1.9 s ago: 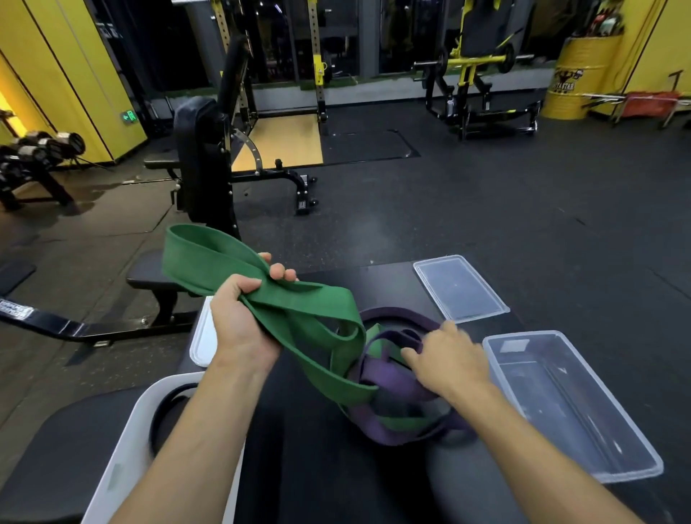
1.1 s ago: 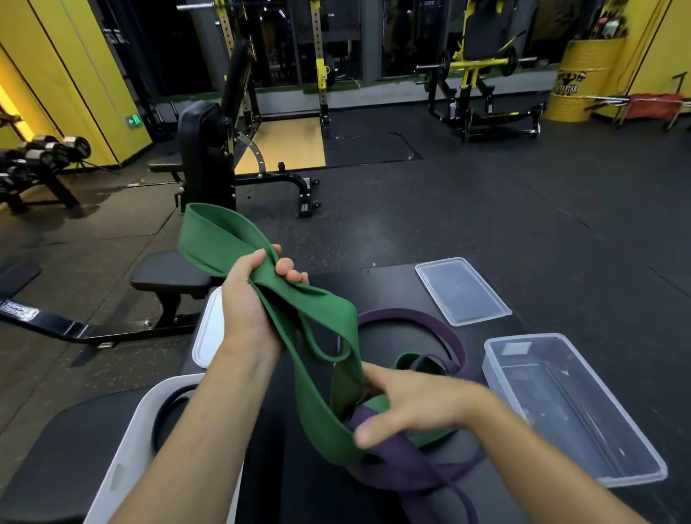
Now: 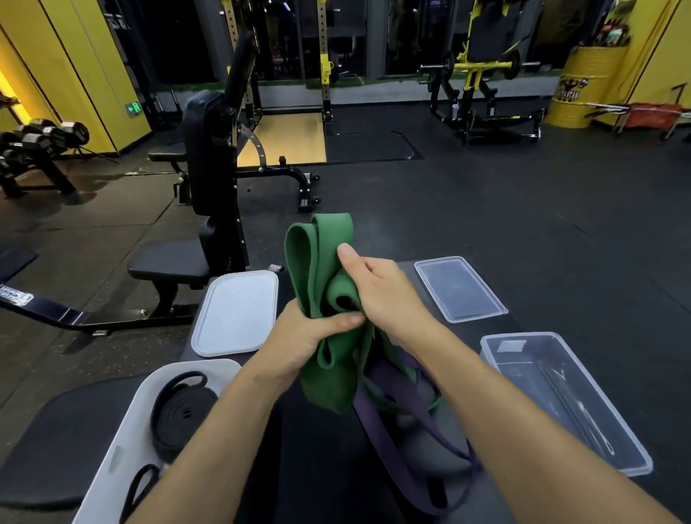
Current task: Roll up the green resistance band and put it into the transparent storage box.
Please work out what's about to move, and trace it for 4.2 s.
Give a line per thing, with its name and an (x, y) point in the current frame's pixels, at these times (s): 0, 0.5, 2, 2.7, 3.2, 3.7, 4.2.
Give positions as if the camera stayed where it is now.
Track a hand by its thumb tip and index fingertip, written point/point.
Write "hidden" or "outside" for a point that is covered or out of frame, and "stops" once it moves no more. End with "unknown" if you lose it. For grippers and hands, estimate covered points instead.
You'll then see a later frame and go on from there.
green resistance band: (327, 303) (268, 257) (284, 297) (313, 324) (288, 333) (294, 342) (297, 351)
purple resistance band: (410, 416) (400, 395) (391, 419) (391, 419) (396, 421) (393, 406) (410, 362)
left hand: (365, 321)/(358, 296) (270, 244)/(273, 235) (299, 279)/(298, 272) (323, 326)/(325, 312) (296, 333)/(306, 330) (294, 341)/(299, 335) (293, 346)/(300, 341)
right hand: (336, 245)/(337, 287) (404, 299)/(396, 302) (386, 260)/(408, 270) (384, 324)/(368, 330) (336, 383)/(329, 381) (352, 353)/(349, 351) (431, 277)/(423, 281)

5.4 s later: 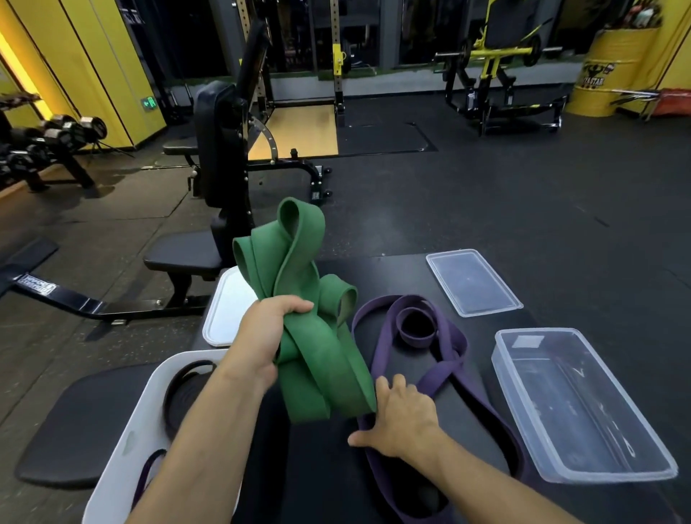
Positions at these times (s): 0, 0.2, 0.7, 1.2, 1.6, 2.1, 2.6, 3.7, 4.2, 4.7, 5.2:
green resistance band: (308, 324) (307, 323) (320, 328) (323, 333) (324, 344) (328, 351) (323, 367) outside outside outside outside
purple resistance band: (437, 373) (437, 371) (449, 369) (429, 316) (421, 329) (435, 341) stops
left hand: (311, 309)/(320, 303) (309, 311)/(317, 304) (325, 322)/(333, 319) (327, 333)/(334, 329) (329, 341)/(332, 335) (333, 349)/(339, 346) (345, 371)/(351, 352) outside/(389, 478) (520, 490)/(435, 428) (437, 341)/(349, 189) (446, 426)/(484, 434)
right hand: (348, 437)/(383, 393) (377, 407)/(387, 392) (441, 268)/(436, 267) (452, 247)/(447, 245) (451, 313)/(450, 307) (394, 325)/(394, 329) (350, 322)/(352, 316) (398, 300)/(382, 330) (443, 190)/(419, 249) (428, 144)/(394, 191) unknown

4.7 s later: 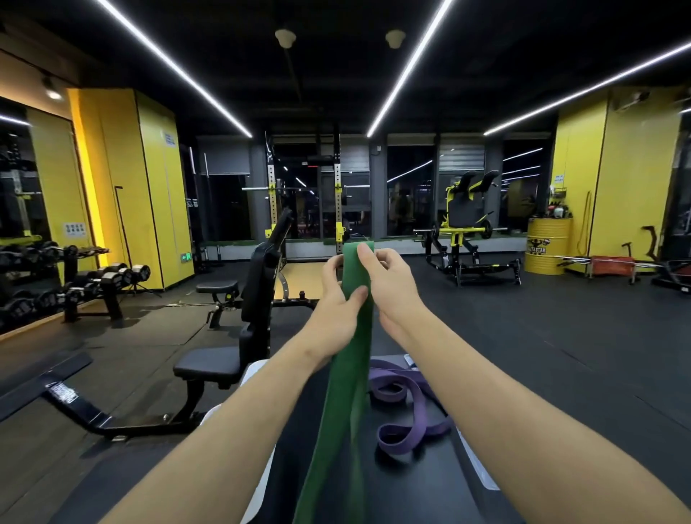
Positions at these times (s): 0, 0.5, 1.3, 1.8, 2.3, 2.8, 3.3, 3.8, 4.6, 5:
green resistance band: (351, 362) (355, 379) (360, 366) (372, 336) (349, 349) (339, 357) (344, 357) (352, 373) (320, 316) (331, 315)
left hand: (364, 282)/(348, 255) (365, 291)/(378, 308) (341, 273)/(345, 279) (328, 284)/(325, 290) (279, 281)/(285, 297) (220, 280)/(230, 290) (292, 281)/(284, 298) (376, 329)/(361, 310) (296, 276)/(291, 283) (319, 273)/(311, 311)
right hand: (360, 247)/(357, 259) (352, 243)/(354, 268) (356, 376)/(357, 410) (380, 319)/(397, 356) (348, 391)/(359, 364) (400, 400)/(397, 388) (373, 338)/(368, 315) (351, 340)/(338, 314) (359, 389)/(357, 386) (349, 331)/(359, 330)

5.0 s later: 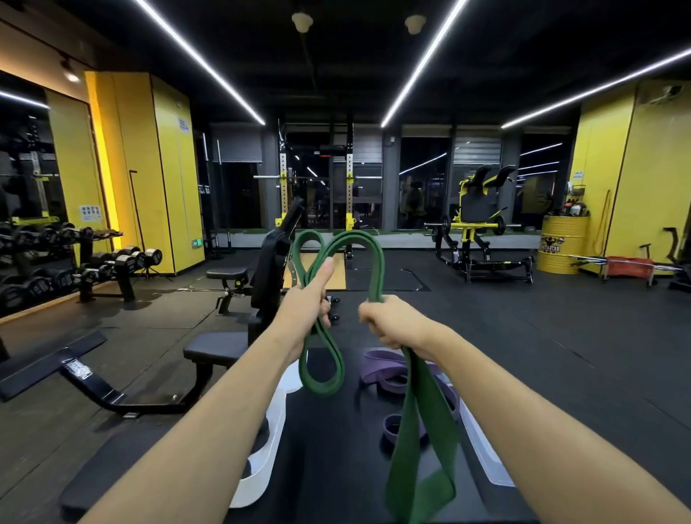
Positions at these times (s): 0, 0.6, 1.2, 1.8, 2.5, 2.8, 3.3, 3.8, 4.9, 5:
green resistance band: (345, 303) (340, 352) (326, 323) (308, 321) (337, 345) (318, 329) (304, 312) (297, 310) (334, 371) (333, 380)
left hand: (335, 260)/(326, 298) (343, 304)/(338, 295) (315, 272)/(309, 268) (300, 283)/(297, 279) (361, 317)/(362, 311) (327, 305)/(329, 304) (300, 286)/(301, 294) (295, 279)/(296, 289) (324, 354)/(313, 347) (325, 363)/(310, 357)
right hand: (363, 320)/(373, 318) (348, 362)/(333, 332) (366, 396)/(358, 377) (375, 354)/(377, 363) (365, 313)/(370, 317) (337, 331)/(338, 318) (374, 299)/(394, 303) (411, 314)/(400, 301) (363, 323)/(365, 331) (353, 341)/(356, 346)

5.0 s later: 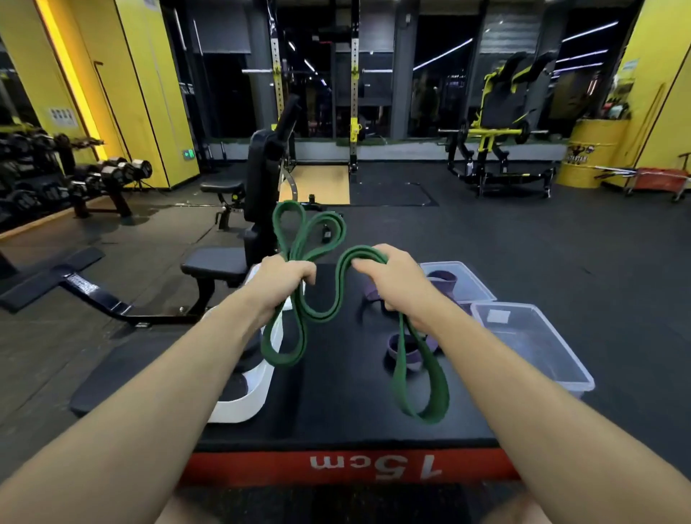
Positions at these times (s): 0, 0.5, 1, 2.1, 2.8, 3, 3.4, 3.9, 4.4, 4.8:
green resistance band: (329, 303) (345, 294) (344, 280) (338, 290) (324, 318) (312, 319) (308, 323) (298, 333) stops
left hand: (319, 283)/(302, 276) (325, 276)/(326, 258) (350, 255)/(353, 236) (316, 307)/(329, 298) (304, 358)/(321, 333) (328, 367)/(346, 357) (319, 397)/(332, 385) (327, 408)/(328, 397) (338, 392)/(343, 384) (356, 401)/(350, 393)
right hand: (354, 257)/(358, 263) (345, 299)/(350, 304) (344, 287)/(346, 296) (328, 332)/(327, 336) (357, 365)/(352, 356) (368, 362)/(352, 362) (369, 371)/(365, 363) (346, 401)/(338, 384) (377, 392)/(361, 376) (382, 402)/(373, 373)

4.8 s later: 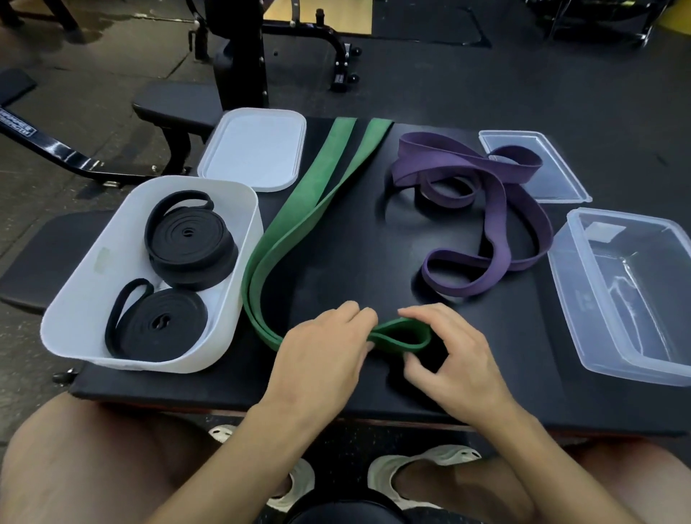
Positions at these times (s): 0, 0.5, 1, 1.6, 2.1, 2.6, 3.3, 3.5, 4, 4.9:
green resistance band: (281, 232) (291, 232) (300, 234) (310, 249) (309, 248) (304, 247) (295, 255) (301, 254) (291, 253) (287, 247)
left hand: (369, 349)/(361, 340) (398, 342)/(402, 319) (396, 333)/(401, 324) (395, 329)/(406, 320) (397, 333)/(410, 325) (397, 339)/(407, 314) (400, 347)/(400, 336) (403, 350)/(400, 327) (398, 332)/(393, 327) (401, 347)/(390, 332)
right hand: (408, 355)/(400, 312) (411, 341)/(408, 319) (406, 336)/(417, 322) (411, 332)/(418, 323) (414, 336)/(419, 320) (410, 347)/(413, 329) (412, 354)/(401, 330) (411, 354)/(398, 330) (411, 348)/(400, 328) (384, 358)/(410, 347)

